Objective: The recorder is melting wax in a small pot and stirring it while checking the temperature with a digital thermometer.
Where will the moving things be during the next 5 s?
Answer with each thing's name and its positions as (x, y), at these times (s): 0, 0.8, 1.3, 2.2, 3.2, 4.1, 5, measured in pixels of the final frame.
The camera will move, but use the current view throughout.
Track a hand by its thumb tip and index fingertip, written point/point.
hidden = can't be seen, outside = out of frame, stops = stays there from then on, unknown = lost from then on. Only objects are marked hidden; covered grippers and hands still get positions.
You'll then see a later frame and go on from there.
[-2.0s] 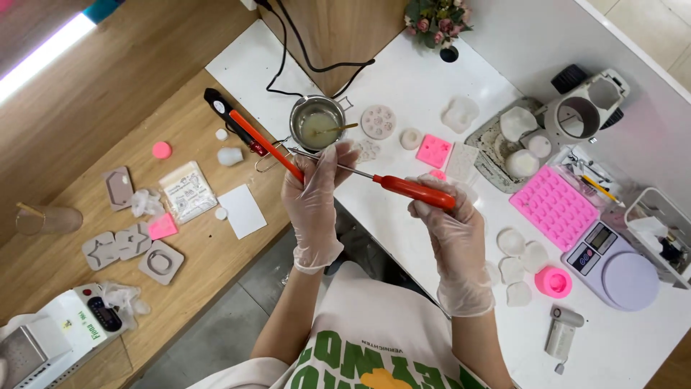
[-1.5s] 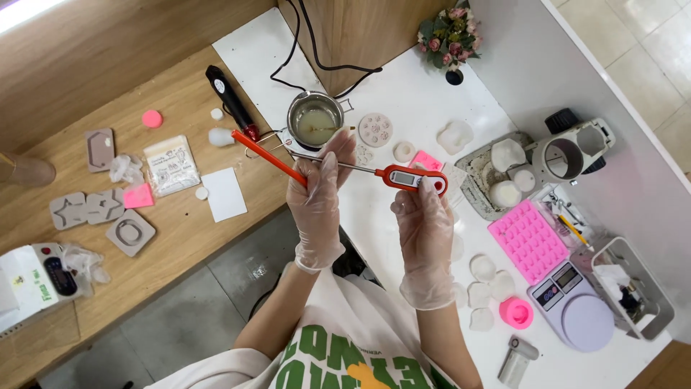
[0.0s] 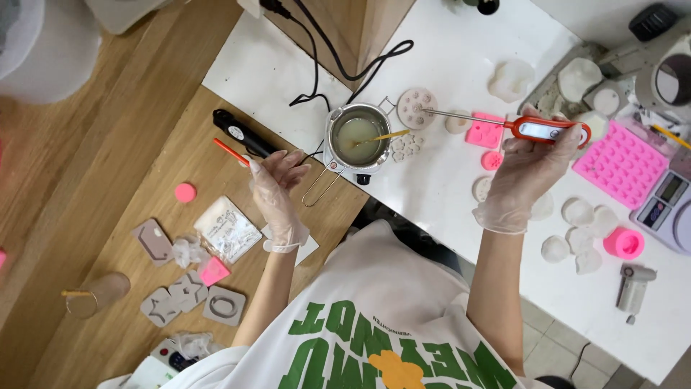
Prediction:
red digital probe thermometer: (534, 130) (441, 144) (417, 131) stops
red thermometer probe cover: (234, 153) (229, 136) (227, 131) (230, 122) stops
left hand: (253, 165)/(286, 155) (246, 143)/(265, 132) (243, 140)/(264, 130) (247, 131)/(268, 122) stops
right hand: (577, 131)/(560, 121) (478, 139)/(463, 134) (432, 127)/(432, 123) stops

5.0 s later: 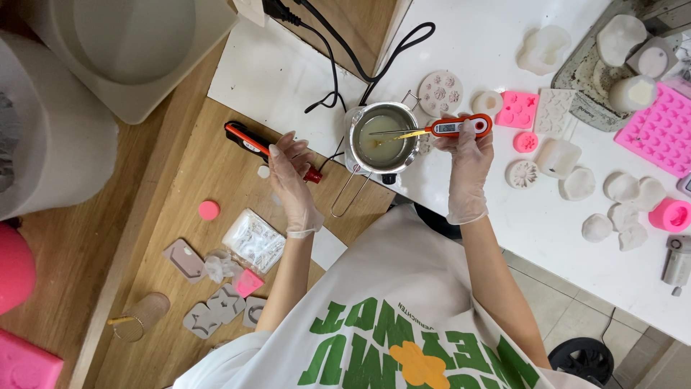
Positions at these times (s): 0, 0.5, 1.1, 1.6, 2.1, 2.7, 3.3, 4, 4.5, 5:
red digital probe thermometer: (449, 128) (450, 129) (466, 127) (552, 135) outside outside outside outside (645, 195) (633, 209)
red thermometer probe cover: (250, 140) (252, 141) (253, 142) (370, 141) (488, 199) outside outside outside (656, 171) (639, 184)
black hot plate knob: (389, 178) (389, 178) (389, 178) (389, 178) (389, 178) (389, 178) (389, 178) (389, 178) (389, 178) (352, 165)
left hand: (270, 149)/(291, 135) (270, 150)/(291, 136) (271, 149)/(293, 135) (372, 158)/(380, 152) (464, 202)/(473, 185) outside outside outside (564, 211)/(556, 189) (358, 169)/(341, 166)
right hand: (468, 122)/(465, 118) (470, 124)/(467, 120) (487, 121)/(484, 119) (592, 134)/(577, 126) outside outside outside outside (653, 193)/(641, 186) (642, 210)/(626, 198)

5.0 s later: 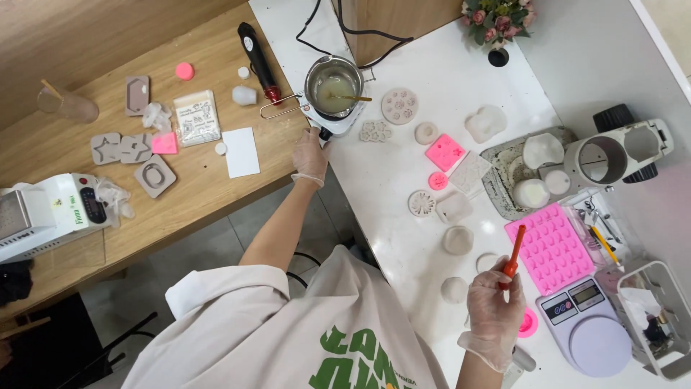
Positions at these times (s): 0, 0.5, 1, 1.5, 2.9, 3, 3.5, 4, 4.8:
red digital probe thermometer: (509, 270) (516, 279) (539, 298) (671, 377) outside stops
red thermometer probe cover: (518, 243) (530, 250) (561, 272) (680, 324) outside stops
crumpled white tissue: (639, 306) (639, 306) (639, 306) (639, 306) (632, 260) (634, 258) outside outside outside
left hand: (328, 145)/(317, 133) (319, 132)/(317, 133) (321, 130)/(319, 130) (323, 154)/(313, 148) (525, 274)/(550, 256) (528, 274)/(553, 257) (520, 275)/(547, 259) (519, 286)/(545, 270) (493, 309)/(500, 281)
right hand: (515, 274)/(509, 262) (522, 282)/(517, 271) (546, 302)/(543, 288) (677, 386)/(670, 379) (638, 269)/(634, 288) (635, 266)/(636, 286) outside outside (604, 319)/(631, 299)

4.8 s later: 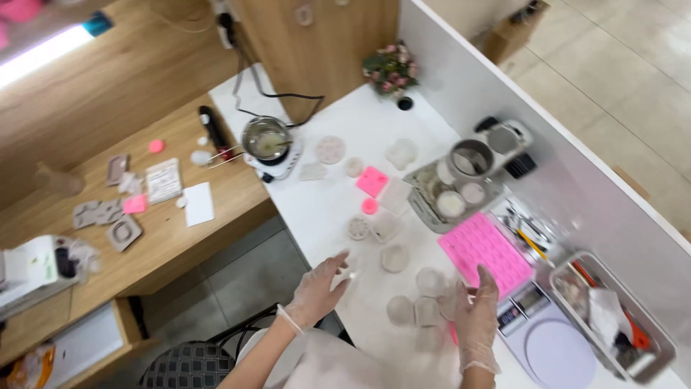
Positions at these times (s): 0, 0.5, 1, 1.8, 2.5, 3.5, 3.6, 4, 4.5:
gold stirring spoon: (280, 144) (280, 144) (280, 144) (268, 155) (266, 161) (261, 159) (265, 155) (257, 155) (255, 154)
right hand: (459, 287)/(478, 265) (293, 213)/(306, 186) (186, 177)/(187, 149) (226, 152)/(254, 144) (236, 136)/(243, 139) (232, 118)/(227, 123) (233, 117)/(229, 122) (226, 117)/(222, 121) (220, 113)/(218, 120)

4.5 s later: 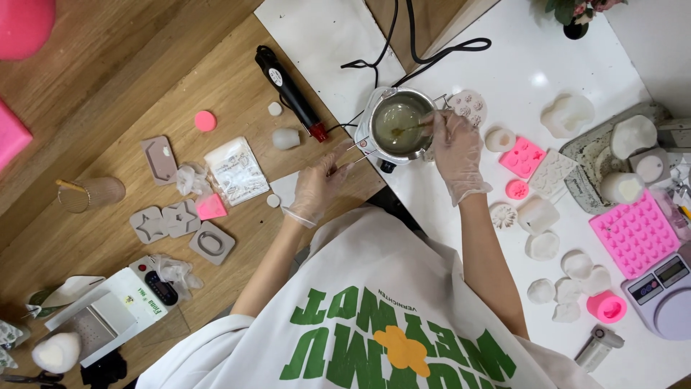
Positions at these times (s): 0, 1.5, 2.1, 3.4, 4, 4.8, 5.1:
gold stirring spoon: (413, 128) (421, 128) (429, 118) (432, 118) (422, 122) (440, 123) (441, 122)
left hand: (352, 171)/(349, 155) (347, 166)/(350, 140) (354, 167)/(353, 149) (353, 166)/(353, 146) stops
right hand: (437, 112)/(429, 120) (439, 111)/(437, 116) (439, 108)/(436, 113) (440, 105)/(442, 107) (436, 106)/(439, 109) (466, 126)/(459, 126) (454, 129)/(449, 126)

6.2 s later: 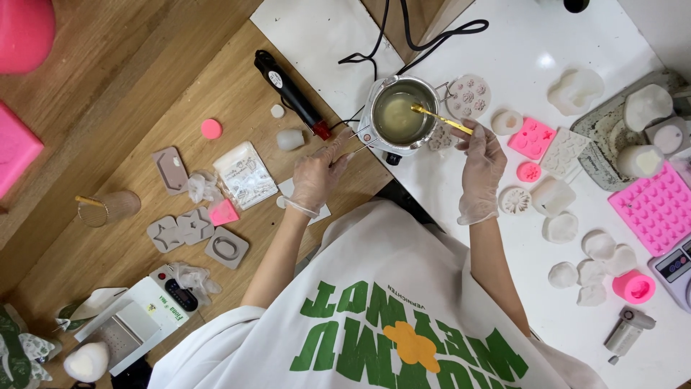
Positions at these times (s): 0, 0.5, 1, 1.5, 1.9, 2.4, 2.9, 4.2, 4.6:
gold stirring spoon: (443, 119) (428, 127) (432, 124) (416, 135) (438, 130) (437, 136) (433, 133) (433, 113) (425, 125)
right hand: (479, 128)/(464, 122) (461, 136)/(451, 129) (464, 134)/(454, 125) (447, 144)/(436, 137) (469, 145)/(458, 136) (469, 152)/(457, 144) (467, 153)/(454, 144) (447, 125)/(442, 125) (434, 132)/(437, 131)

